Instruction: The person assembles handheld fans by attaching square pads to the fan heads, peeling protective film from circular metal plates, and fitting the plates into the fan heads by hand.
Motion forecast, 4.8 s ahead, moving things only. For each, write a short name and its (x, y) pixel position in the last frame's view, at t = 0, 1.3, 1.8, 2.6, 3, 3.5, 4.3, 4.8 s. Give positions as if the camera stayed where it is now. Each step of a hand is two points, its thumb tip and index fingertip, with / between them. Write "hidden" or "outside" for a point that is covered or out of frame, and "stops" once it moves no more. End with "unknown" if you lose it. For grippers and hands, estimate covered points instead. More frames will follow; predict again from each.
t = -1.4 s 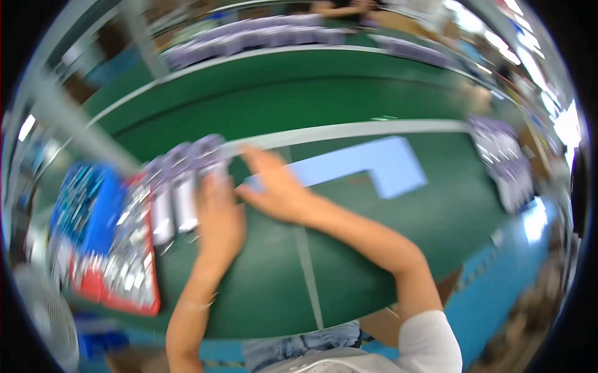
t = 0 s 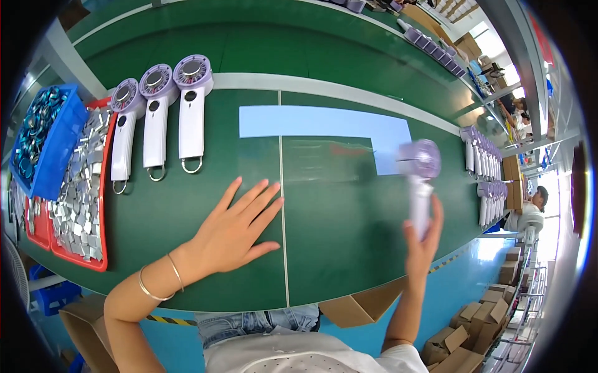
purple and white handheld fan: (420, 186) (296, 204) (298, 202) (296, 201) (267, 210) (287, 207) (285, 210) (284, 211)
round toothed metal plate: hidden hidden hidden hidden (126, 164) (305, 154) (295, 179) (295, 176)
right hand: (410, 220)/(426, 198) (305, 193)/(303, 180) (308, 189)/(307, 182) (311, 191)/(304, 177) (290, 191)/(291, 144) (314, 155)/(313, 132) (311, 175)/(306, 161) (306, 176)/(305, 161)

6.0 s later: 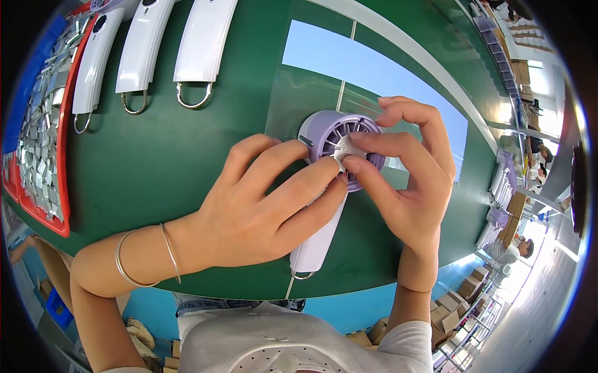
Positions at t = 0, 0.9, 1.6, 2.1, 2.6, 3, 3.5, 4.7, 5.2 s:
purple and white handheld fan: (328, 203) (329, 199) (330, 201) (315, 200) (299, 192) (294, 188) (297, 189) (332, 199) (329, 200)
round toothed metal plate: (347, 152) (350, 151) (341, 152) (326, 148) (306, 140) (301, 134) (305, 136) (347, 153) (353, 154)
blue square pad: hidden hidden hidden hidden hidden hidden hidden (403, 147) (338, 162)
left hand: (312, 208)/(336, 183) (312, 209)/(335, 185) (318, 199)/(325, 101) (303, 185)/(321, 107) (282, 173)/(299, 98) (284, 167)/(292, 92) (284, 168)/(298, 95) (322, 188)/(340, 109) (330, 199)/(347, 113)
right hand: (354, 162)/(365, 141) (356, 165)/(364, 141) (384, 127)/(394, 99) (463, 125)/(463, 121) (453, 118)/(454, 116) (451, 115)/(451, 113) (453, 119)/(454, 119) (399, 148)/(414, 126) (348, 176)/(374, 157)

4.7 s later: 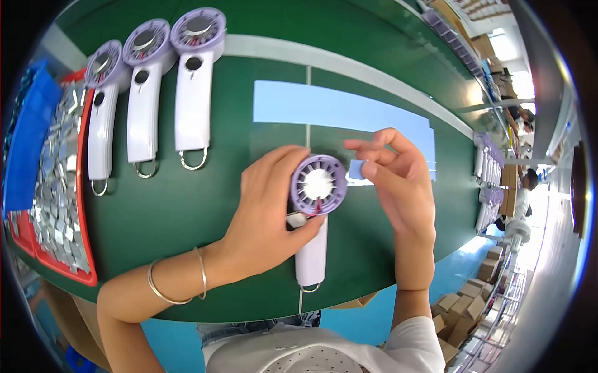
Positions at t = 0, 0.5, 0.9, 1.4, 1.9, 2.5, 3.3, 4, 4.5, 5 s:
blue square pad: (357, 170) (307, 195) (312, 188) (316, 187) (317, 187) stops
square metal block: hidden hidden hidden hidden hidden hidden hidden (281, 230) (334, 195) (327, 184)
right hand: (359, 169)/(368, 147) (322, 202)/(337, 183) (326, 195)/(338, 179) (331, 193)/(342, 177) (331, 193)/(342, 178) (379, 174)/(391, 156) (379, 191)/(380, 188) (351, 229)/(355, 224) (341, 205)/(344, 189) (328, 195)/(330, 173)

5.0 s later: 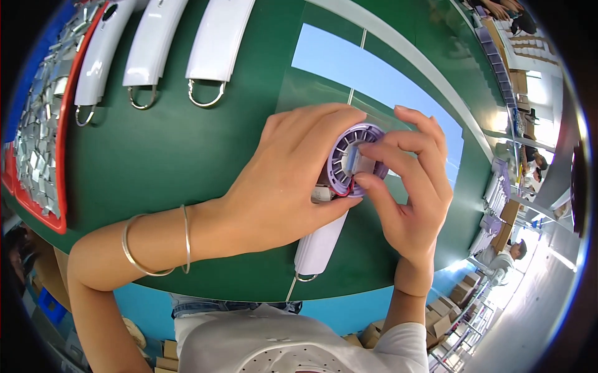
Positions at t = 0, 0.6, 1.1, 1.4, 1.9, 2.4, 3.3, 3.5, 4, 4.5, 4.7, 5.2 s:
purple and white handheld fan: (336, 200) (340, 205) (341, 205) (337, 204) (331, 204) (322, 203) (332, 202) (328, 204) (330, 205) (335, 203) stops
square metal block: (364, 163) (366, 162) (364, 160) (357, 159) (351, 164) (341, 158) (353, 162) (348, 161) (348, 163) (354, 165) stops
blue square pad: hidden hidden hidden hidden hidden hidden hidden hidden (460, 138) (367, 177) (352, 175) (360, 168)
left hand: (343, 194)/(366, 119) (344, 196)/(371, 122) (341, 195)/(372, 119) (340, 194)/(368, 119) (338, 197)/(354, 126) (330, 194)/(348, 122) (336, 196)/(360, 124) (331, 195)/(357, 125) (334, 198)/(356, 126) (339, 199)/(360, 125) (343, 199)/(363, 126) unknown
right hand: (361, 177)/(372, 152) (355, 179)/(372, 149) (357, 175)/(368, 155) (355, 172)/(366, 155) (414, 139)/(422, 122) (460, 134)/(460, 130) (459, 132)/(459, 131) (457, 131)/(462, 131) (462, 137)/(471, 135) (371, 179)/(398, 147) (357, 180)/(382, 153) (362, 174)/(389, 151)

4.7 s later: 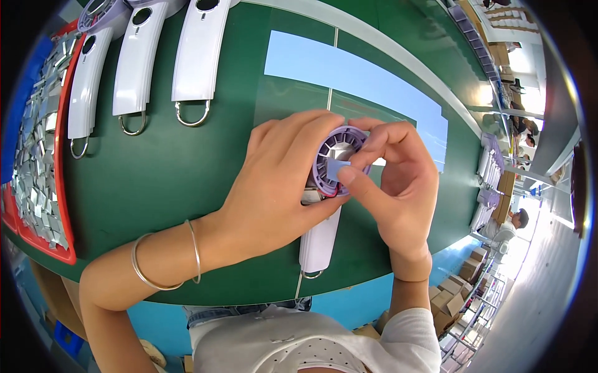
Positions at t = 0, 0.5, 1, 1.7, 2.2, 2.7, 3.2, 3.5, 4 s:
square metal block: (342, 158) (341, 159) (340, 161) (342, 161) (344, 161) (334, 150) stops
blue square pad: (337, 170) (344, 163) (345, 162) (347, 162) (347, 162) (336, 151) stops
right hand: (343, 174)/(363, 146) (346, 168)/(369, 143) (350, 166)/(372, 144) (349, 166)/(369, 147) (337, 173)/(368, 140) (368, 186)/(378, 168) (363, 187)/(368, 173) (334, 211)/(350, 198) (328, 186)/(330, 180)

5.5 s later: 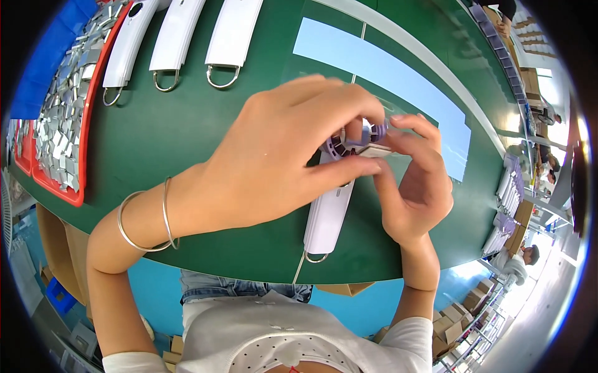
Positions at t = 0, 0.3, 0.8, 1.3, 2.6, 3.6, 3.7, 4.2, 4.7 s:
square metal block: hidden hidden hidden hidden (359, 134) (361, 141) (360, 146) hidden hidden
left hand: (355, 164)/(366, 142) (339, 168)/(348, 149) (338, 165)/(351, 151) (333, 172)/(349, 149) (343, 168)/(365, 93) (342, 177)/(364, 107) (342, 180)/(363, 111) (338, 175)/(363, 110) (340, 168)/(364, 108)
right hand: (369, 161)/(385, 135) (366, 166)/(381, 141) (373, 163)/(379, 150) (366, 166)/(371, 152) (371, 152)/(376, 130) (370, 150)/(381, 134) (371, 153)/(388, 149) (363, 149)/(384, 158) (362, 145)/(383, 156)

